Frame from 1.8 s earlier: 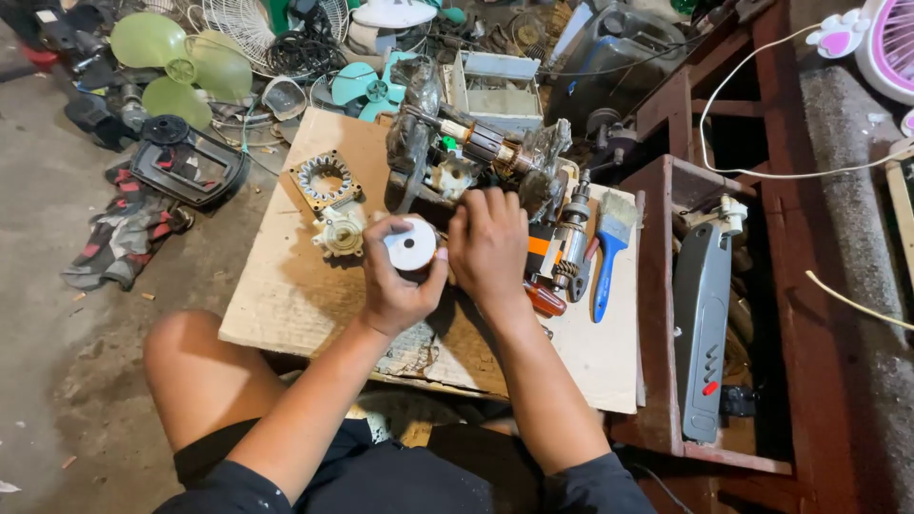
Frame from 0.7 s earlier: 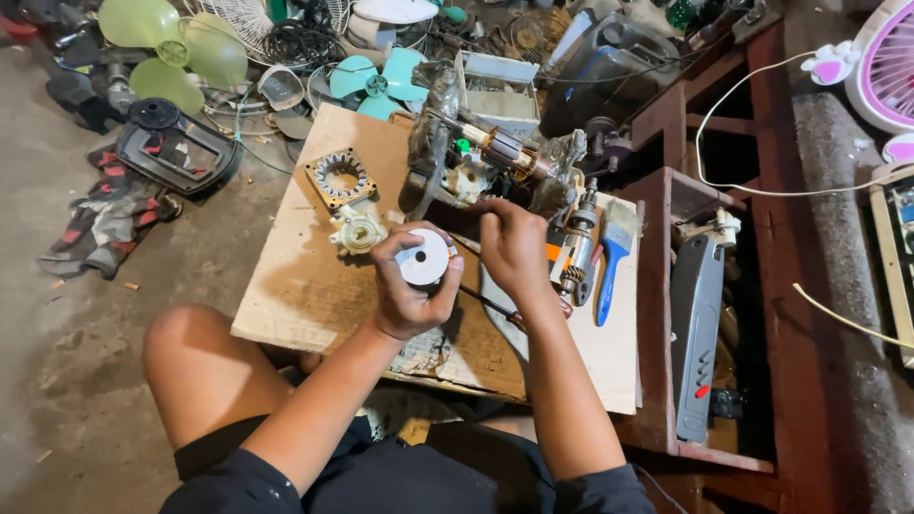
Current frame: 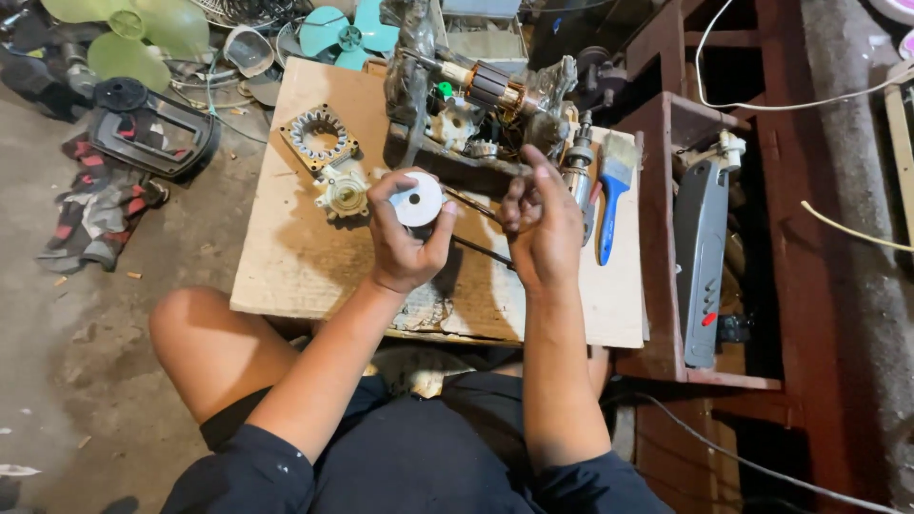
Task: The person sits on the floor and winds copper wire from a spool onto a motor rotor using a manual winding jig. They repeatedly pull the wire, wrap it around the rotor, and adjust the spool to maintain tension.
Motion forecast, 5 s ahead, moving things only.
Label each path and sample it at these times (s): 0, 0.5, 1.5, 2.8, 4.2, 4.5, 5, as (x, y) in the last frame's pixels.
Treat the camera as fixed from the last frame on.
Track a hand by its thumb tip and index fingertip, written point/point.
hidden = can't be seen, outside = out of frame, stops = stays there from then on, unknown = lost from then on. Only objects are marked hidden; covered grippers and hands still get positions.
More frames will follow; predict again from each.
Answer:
white spool of copper wire: (416, 201) (419, 207) (391, 236) (428, 350) (438, 287) (441, 229) (447, 195)
left hand: (445, 202)/(413, 188) (454, 207)/(420, 195) (430, 233)/(391, 219) (440, 381)/(454, 329) (436, 283)/(426, 269) (447, 241)/(428, 211) (444, 219)/(428, 187)
right hand: (542, 171)/(533, 147) (480, 177)/(467, 155) (539, 196)/(520, 170) (508, 230)/(491, 228) (497, 203)/(487, 187) (501, 197)/(494, 179) (509, 174)/(499, 166)

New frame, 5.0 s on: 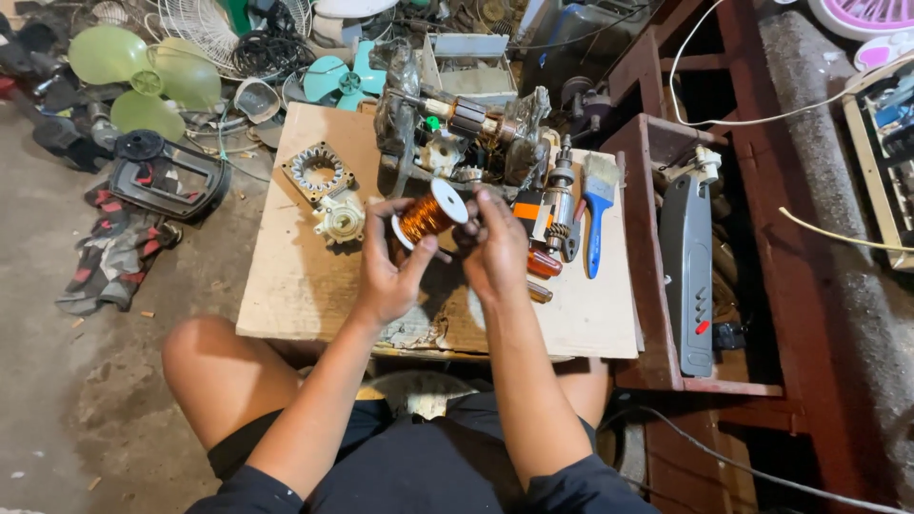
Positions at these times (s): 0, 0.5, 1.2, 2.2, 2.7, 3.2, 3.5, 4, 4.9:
white spool of copper wire: (428, 216) (444, 250) (425, 263) (396, 217) (395, 233) (413, 252) (402, 261) (414, 264) (439, 322)
left hand: (427, 238)/(411, 210) (441, 274)/(438, 231) (426, 276)/(423, 247) (411, 235)/(378, 223) (400, 258)/(390, 207) (430, 281)/(421, 234) (414, 285)/(398, 237) (423, 294)/(413, 241) (460, 345)/(427, 327)
right hand: (487, 194)/(478, 188) (471, 168)/(462, 162) (430, 173)/(422, 166) (464, 226)/(458, 218) (412, 223)/(413, 228) (475, 151)/(467, 141) (480, 178)/(465, 167) (425, 205)/(414, 187) (463, 205)/(445, 192)

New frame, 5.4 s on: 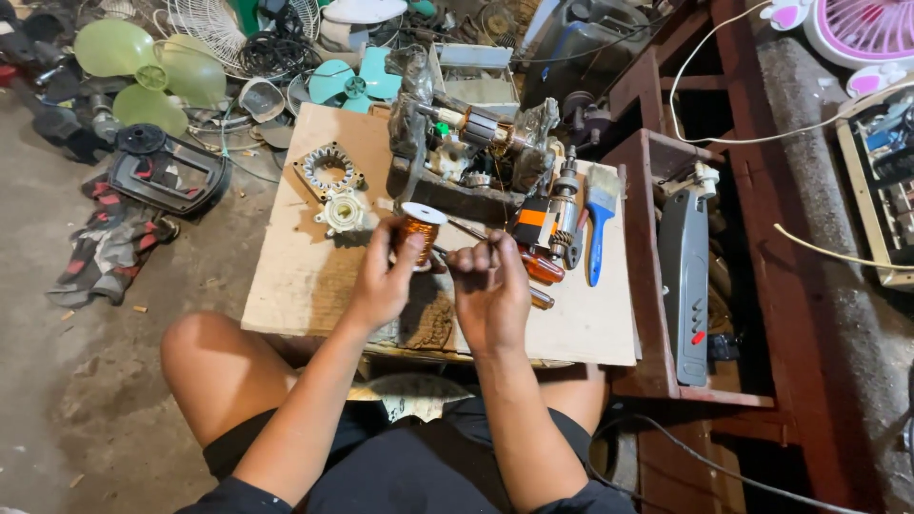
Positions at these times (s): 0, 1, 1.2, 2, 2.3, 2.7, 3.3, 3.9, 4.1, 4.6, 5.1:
white spool of copper wire: (417, 234) (407, 221) (400, 217) (455, 274) (458, 271) (454, 268) (454, 273) (449, 250) (452, 244) (440, 259) (448, 272)
left hand: (421, 234)/(423, 223) (405, 215)/(388, 215) (398, 220)/(378, 214) (457, 255)/(458, 254) (463, 259)/(460, 253) (459, 255)/(456, 246) (460, 257)/(455, 251) (448, 230)/(449, 230) (459, 225)/(455, 223) (445, 239)/(440, 242) (457, 253)/(452, 256)
right hand: (509, 242)/(494, 233) (471, 207)/(466, 194) (451, 226)/(445, 217) (494, 175)/(489, 168) (501, 171)/(492, 162) (495, 156)/(491, 152) (488, 172)/(484, 166) (497, 150)/(492, 147) (495, 144)/(490, 141) (446, 168)/(438, 162) (463, 200)/(455, 194)

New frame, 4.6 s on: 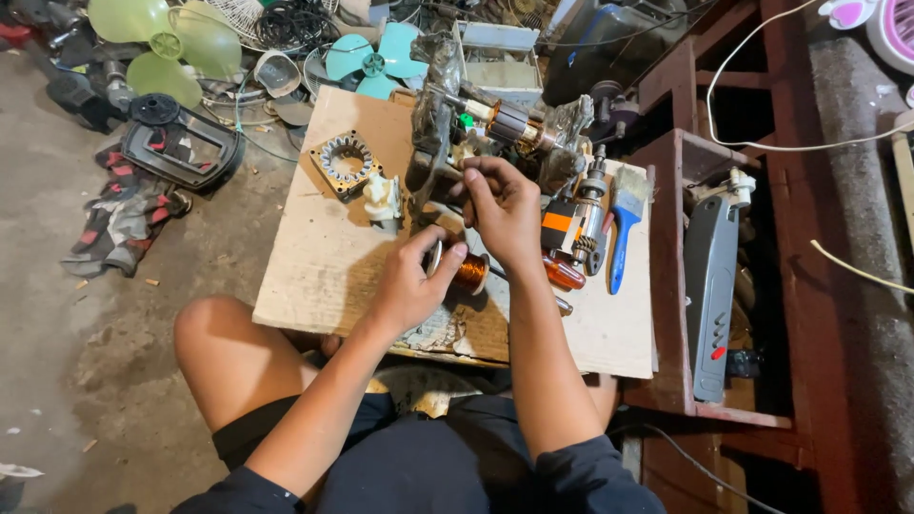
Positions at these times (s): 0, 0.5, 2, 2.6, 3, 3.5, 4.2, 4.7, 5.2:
white spool of copper wire: (461, 267) (468, 279) (443, 271) (445, 282) (448, 284) (439, 252) (464, 252) (474, 276) (479, 261)
left hand: (468, 246)/(462, 248) (479, 260)/(473, 262) (449, 249)/(444, 246) (449, 268)/(447, 263) (457, 268)/(450, 265) (447, 234)/(426, 237) (454, 233)/(453, 229) (490, 277)/(477, 247) (504, 265)/(483, 229)
right hand: (474, 171)/(465, 163) (490, 206)/(481, 200) (481, 162)/(474, 153) (524, 175)/(515, 160) (479, 183)/(469, 171) (504, 233)/(497, 220) (488, 237)/(484, 230) (514, 178)/(510, 162) (525, 150)/(522, 141)

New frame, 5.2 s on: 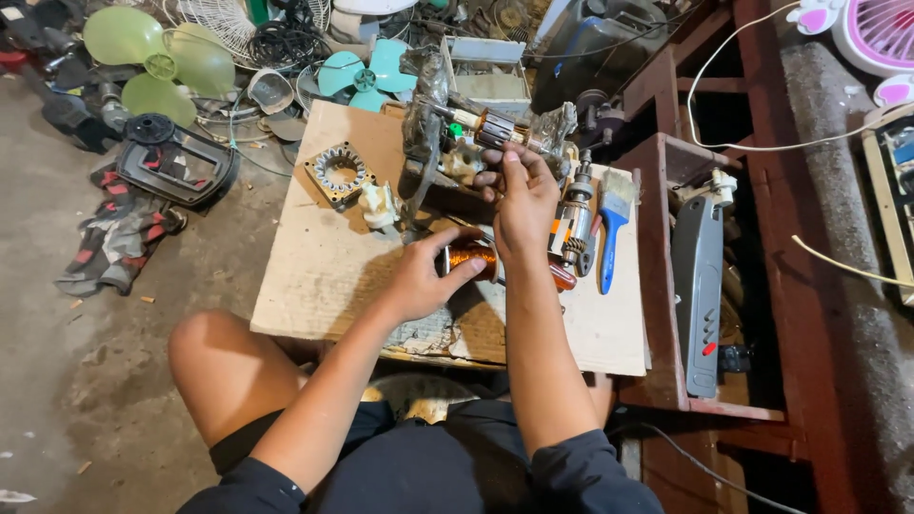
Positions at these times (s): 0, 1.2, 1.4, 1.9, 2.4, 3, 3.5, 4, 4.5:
white spool of copper wire: (470, 263) (462, 302) (462, 315) (419, 235) (433, 263) (442, 263) (470, 292) (470, 283) (429, 230)
left hand: (494, 265)/(473, 232) (475, 305)/(476, 291) (474, 317)/(477, 304) (419, 226)/(408, 224) (412, 234)/(433, 241) (450, 251)/(446, 243) (489, 295)/(479, 263) (480, 292)/(474, 267) (432, 229)/(426, 219)
right hand: (511, 155)/(508, 147) (462, 210)/(457, 200) (524, 195)/(509, 178) (481, 233)/(472, 223) (472, 228)/(464, 220) (500, 165)/(489, 155) (527, 214)/(520, 202) (526, 168)/(515, 152) (490, 253)/(474, 245)

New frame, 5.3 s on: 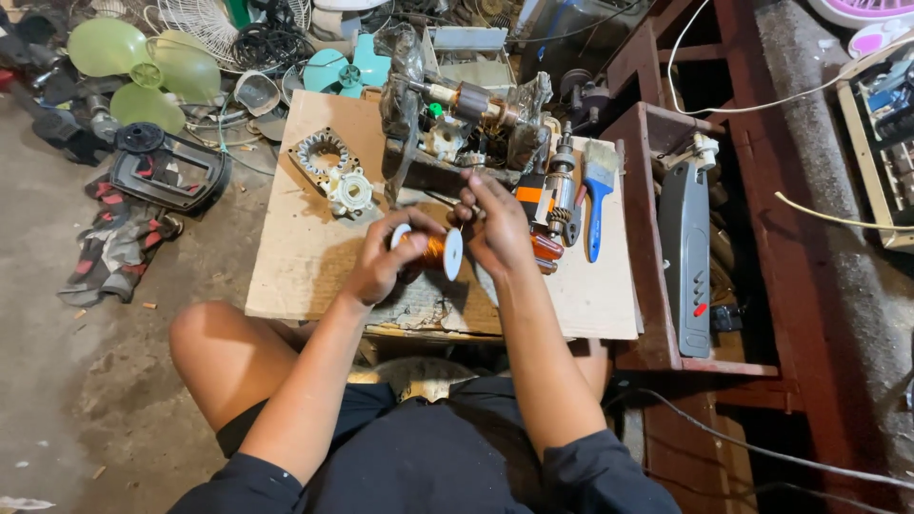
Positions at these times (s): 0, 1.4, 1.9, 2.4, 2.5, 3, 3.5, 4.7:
white spool of copper wire: (428, 251) (437, 215) (409, 187) (427, 181) (428, 186) (426, 201) (425, 202) (408, 208)
left hand: (428, 229)/(444, 220) (446, 219)/(442, 187) (414, 192)/(396, 165) (438, 199)/(424, 163) (439, 206)/(423, 169) (449, 216)/(430, 183) (443, 213)/(429, 179) (423, 212)/(406, 188)
right hand: (476, 176)/(467, 171) (501, 162)/(492, 148) (475, 177)/(468, 167) (468, 166)/(466, 161) (463, 167)/(461, 165) (467, 170)/(468, 163) (473, 137)/(475, 127) (419, 156)/(417, 144)

